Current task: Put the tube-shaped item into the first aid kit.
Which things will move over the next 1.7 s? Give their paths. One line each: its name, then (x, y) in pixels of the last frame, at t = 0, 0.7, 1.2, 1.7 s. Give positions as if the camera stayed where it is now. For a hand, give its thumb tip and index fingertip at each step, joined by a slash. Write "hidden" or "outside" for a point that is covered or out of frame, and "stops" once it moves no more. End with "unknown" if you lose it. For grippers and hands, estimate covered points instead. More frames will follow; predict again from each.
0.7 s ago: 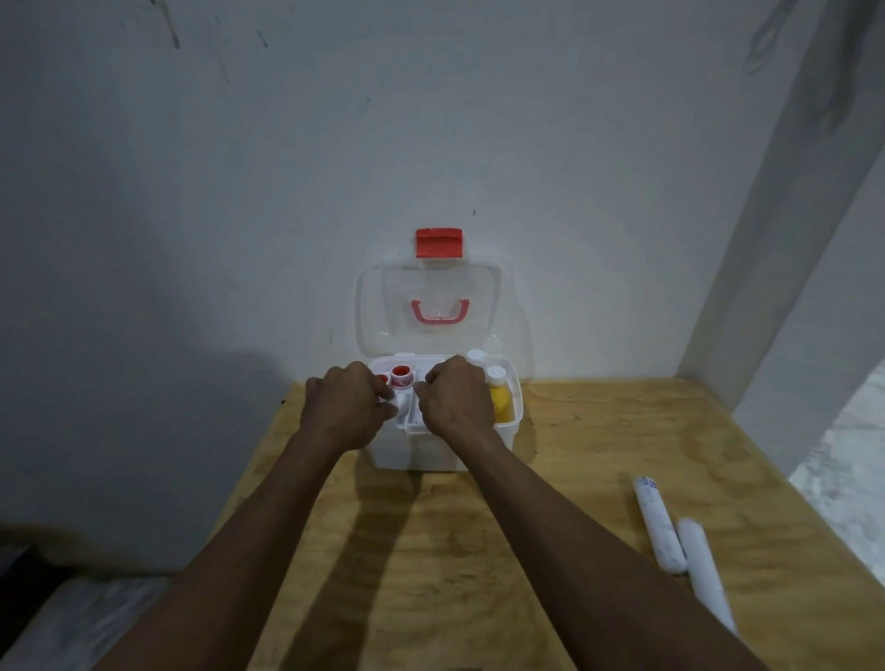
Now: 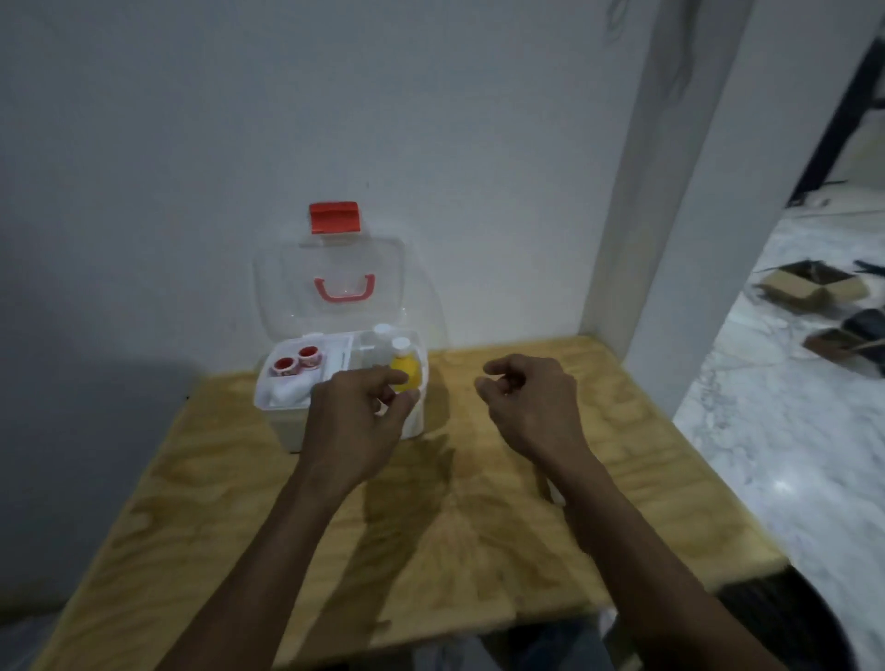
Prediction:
white tube-shaped roll with blue print: (556, 491) (556, 491) (536, 472) (530, 440)
plain white tube-shaped roll: (589, 505) (589, 505) (594, 507) (578, 447)
left hand: (414, 389)/(408, 375) (564, 432)/(547, 424) (554, 445)/(548, 435) (526, 413)/(531, 397)
right hand: (480, 376)/(484, 370) (570, 459)/(579, 443) (563, 459)/(570, 452) (569, 409)/(572, 404)

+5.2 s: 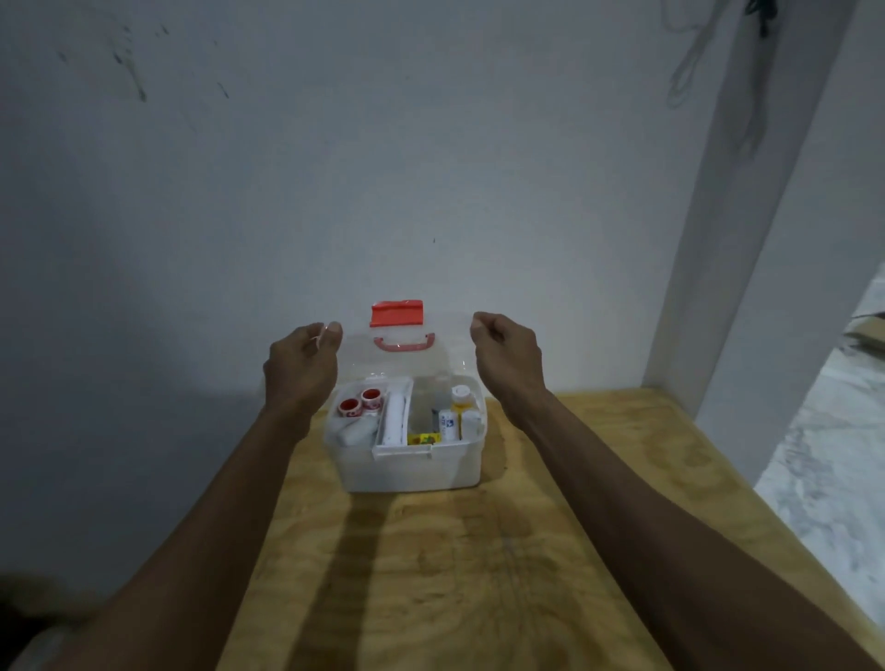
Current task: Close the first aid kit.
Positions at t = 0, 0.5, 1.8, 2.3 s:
clear first aid kit lid with red handle and latch: (404, 344) (406, 397) (403, 410) (403, 394)
left hand: (333, 323)/(319, 324) (350, 402)/(326, 391) (394, 443)/(357, 395) (392, 417)/(359, 379)
right hand: (479, 323)/(474, 316) (476, 392)/(475, 373) (409, 442)/(435, 390) (410, 418)/(437, 371)

